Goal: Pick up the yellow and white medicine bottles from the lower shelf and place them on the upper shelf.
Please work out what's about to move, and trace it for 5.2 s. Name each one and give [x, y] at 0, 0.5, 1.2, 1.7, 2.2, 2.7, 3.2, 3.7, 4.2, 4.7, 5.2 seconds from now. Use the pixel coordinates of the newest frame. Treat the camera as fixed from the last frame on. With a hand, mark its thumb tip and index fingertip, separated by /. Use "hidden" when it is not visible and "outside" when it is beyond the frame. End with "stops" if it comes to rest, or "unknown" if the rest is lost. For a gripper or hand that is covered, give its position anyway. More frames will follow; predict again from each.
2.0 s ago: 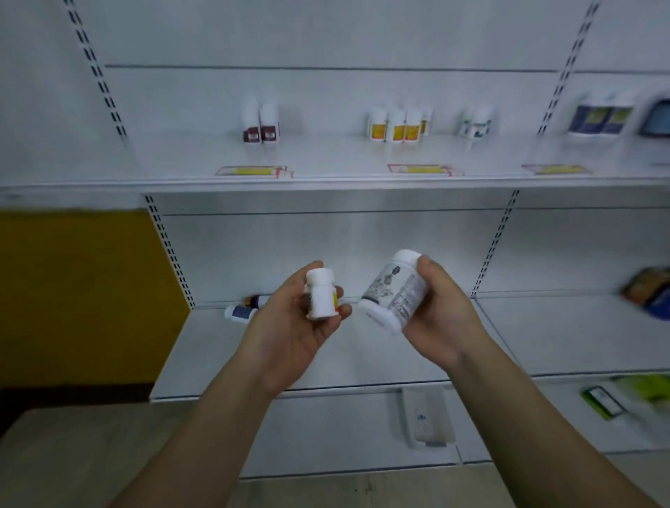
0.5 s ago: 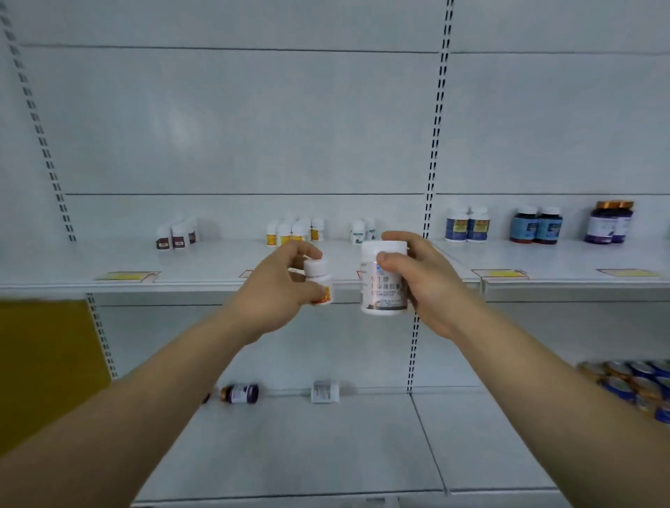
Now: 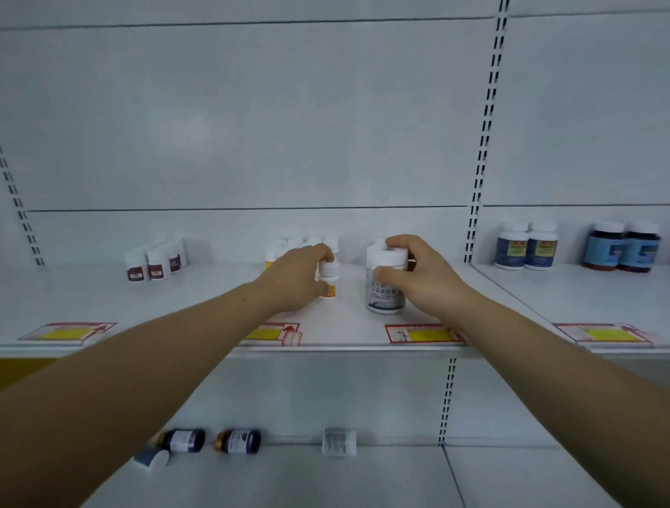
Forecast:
small white bottle with yellow label: [329, 279] [324, 261] stops
large white bottle with grey label: [385, 279] [377, 268] [668, 260] outside outside outside outside outside outside outside hidden
left hand: [330, 285]/[332, 261] [321, 262]/[323, 244] outside/[651, 255] outside outside outside outside outside outside outside outside
right hand: [373, 266]/[383, 238] [365, 269]/[372, 233] [643, 252]/[662, 211] outside outside outside outside outside outside outside outside

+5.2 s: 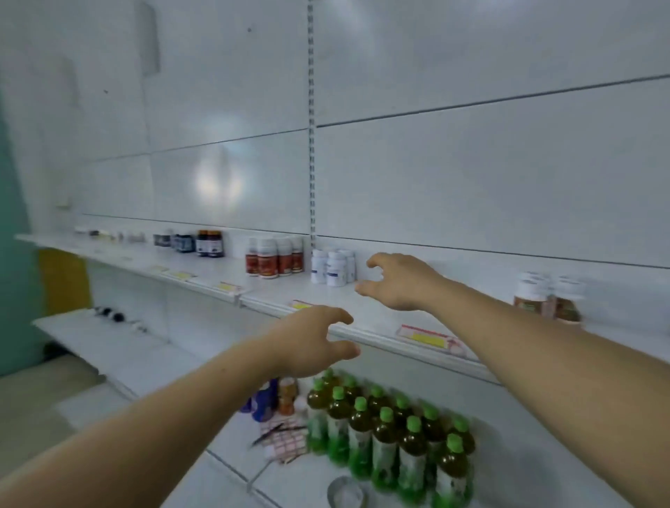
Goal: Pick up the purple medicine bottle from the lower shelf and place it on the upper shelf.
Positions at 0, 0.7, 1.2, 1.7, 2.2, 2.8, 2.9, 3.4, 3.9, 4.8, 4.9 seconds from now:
purple bottle with orange cap: [106, 312] [106, 312] [106, 312] [106, 312] [106, 312] [106, 312] [105, 314] [110, 316] [56, 289] outside outside
purple bottle with orange cap: [118, 317] [118, 317] [118, 317] [118, 317] [118, 317] [118, 317] [117, 319] [118, 323] [57, 302] outside outside
left hand: [363, 344]/[357, 313] [97, 343]/[98, 331] [45, 313]/[46, 306] [34, 314]/[40, 310] [53, 307]/[61, 304] [76, 307]/[86, 303] [87, 310]/[96, 305] [94, 311]/[100, 306] [35, 278]/[43, 275] outside outside
right hand: [352, 285]/[365, 260] [90, 312]/[110, 298] [55, 290]/[72, 284] [51, 295]/[71, 292] [78, 294]/[90, 295] [89, 308]/[103, 305] [95, 311]/[108, 307] [97, 315]/[105, 314] [34, 285]/[46, 285] outside outside

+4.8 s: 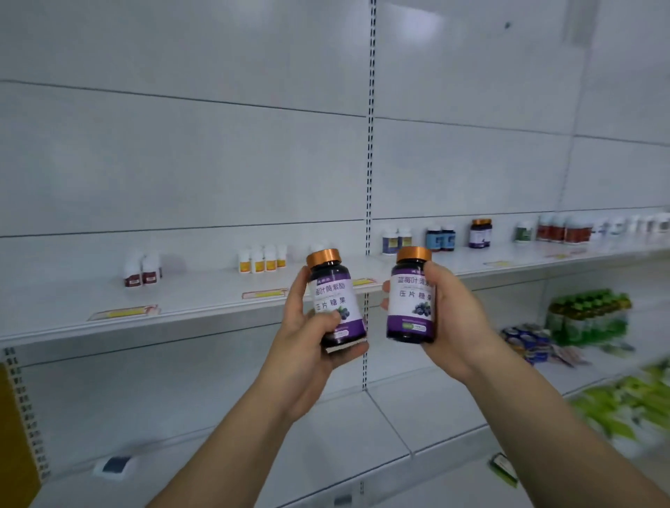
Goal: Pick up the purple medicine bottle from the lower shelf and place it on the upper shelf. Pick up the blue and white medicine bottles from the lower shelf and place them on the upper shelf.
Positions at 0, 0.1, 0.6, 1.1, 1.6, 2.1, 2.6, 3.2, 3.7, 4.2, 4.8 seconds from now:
purple bottle with orange cap: [335, 300] [382, 295] [566, 288] [564, 243] [509, 243] [487, 238] [484, 237] hidden hidden hidden hidden
purple bottle with orange cap: [412, 295] [458, 292] [618, 289] [598, 245] [540, 231] [505, 237] [495, 235] hidden hidden hidden hidden
left hand: [340, 321]/[322, 264] [394, 318]/[370, 254] [580, 307]/[567, 257] [577, 253]/[563, 224] [525, 248]/[505, 226] [498, 246]/[481, 226] [495, 245]/[473, 224] [495, 285]/[466, 269] [393, 428]/[353, 417] [293, 437]/[270, 425] [255, 467]/[239, 453]
right hand: [416, 269]/[396, 267] [461, 260]/[444, 258] [607, 265]/[604, 259] [589, 231]/[590, 224] [537, 223]/[536, 214] [504, 233]/[502, 221] [494, 231]/[490, 221] [454, 246]/[430, 229] [349, 381]/[324, 362] [312, 397]/[316, 385] [295, 418]/[294, 394]

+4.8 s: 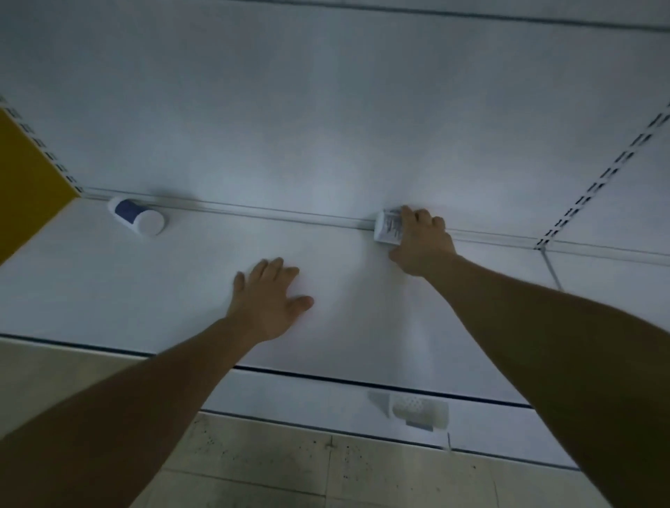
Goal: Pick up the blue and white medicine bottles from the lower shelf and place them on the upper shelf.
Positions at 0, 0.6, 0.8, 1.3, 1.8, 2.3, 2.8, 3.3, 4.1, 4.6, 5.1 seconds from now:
white bottle with blue and yellow label: [136, 216] [132, 211] [143, 232] hidden hidden hidden hidden hidden hidden hidden hidden
large white bottle with grey label: [392, 227] [228, 261] [221, 276] outside hidden hidden hidden hidden hidden hidden hidden
left hand: [308, 294]/[293, 263] [172, 226]/[156, 208] [156, 244]/[147, 219] unknown
right hand: [392, 249]/[404, 210] [205, 261]/[228, 229] [183, 252]/[220, 215] unknown

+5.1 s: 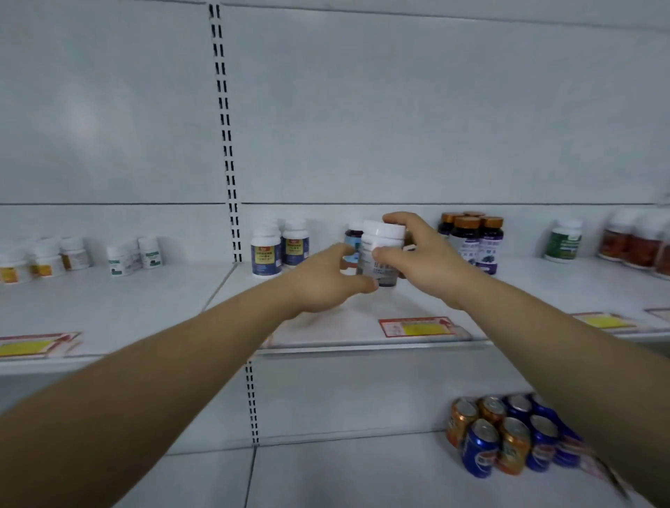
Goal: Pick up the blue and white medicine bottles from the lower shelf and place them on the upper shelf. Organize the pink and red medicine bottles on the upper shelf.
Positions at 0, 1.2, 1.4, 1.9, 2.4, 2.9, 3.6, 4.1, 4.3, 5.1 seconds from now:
large white bottle with grey label: [381, 253] outside outside outside outside outside outside outside outside hidden
left hand: [379, 279]/[359, 246] outside outside outside outside outside outside outside outside outside
right hand: [373, 248]/[380, 215] outside outside outside outside outside outside outside outside outside

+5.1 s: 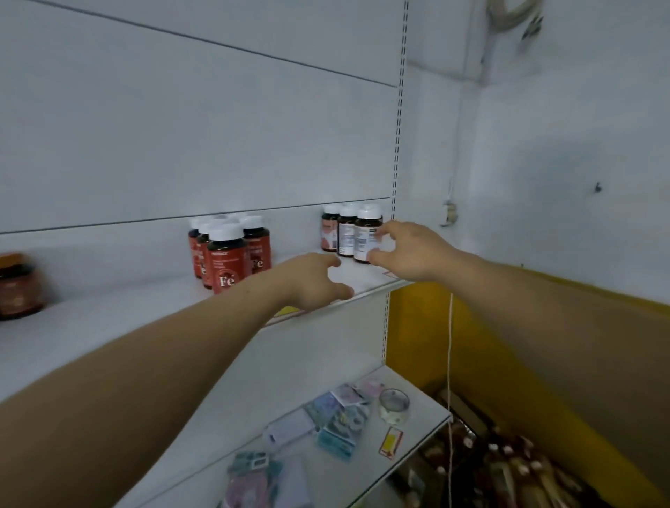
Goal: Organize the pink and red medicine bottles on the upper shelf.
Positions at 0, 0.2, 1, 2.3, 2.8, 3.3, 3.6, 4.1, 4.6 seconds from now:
left hand: [356, 286]/[341, 257] [379, 263]/[366, 239] [377, 223]/[367, 205] [375, 240]/[355, 205] [382, 224]/[364, 207] [340, 191]/[319, 199] [339, 202]/[347, 215] [348, 209]/[346, 206] [383, 236]/[367, 201]
right hand: [364, 251]/[375, 228] [384, 235]/[394, 214] [362, 201]/[356, 196] [359, 201]/[361, 217] [354, 201]/[352, 214] [362, 196]/[354, 208] [362, 201]/[370, 212] [361, 202]/[368, 212] [365, 208]/[359, 203]

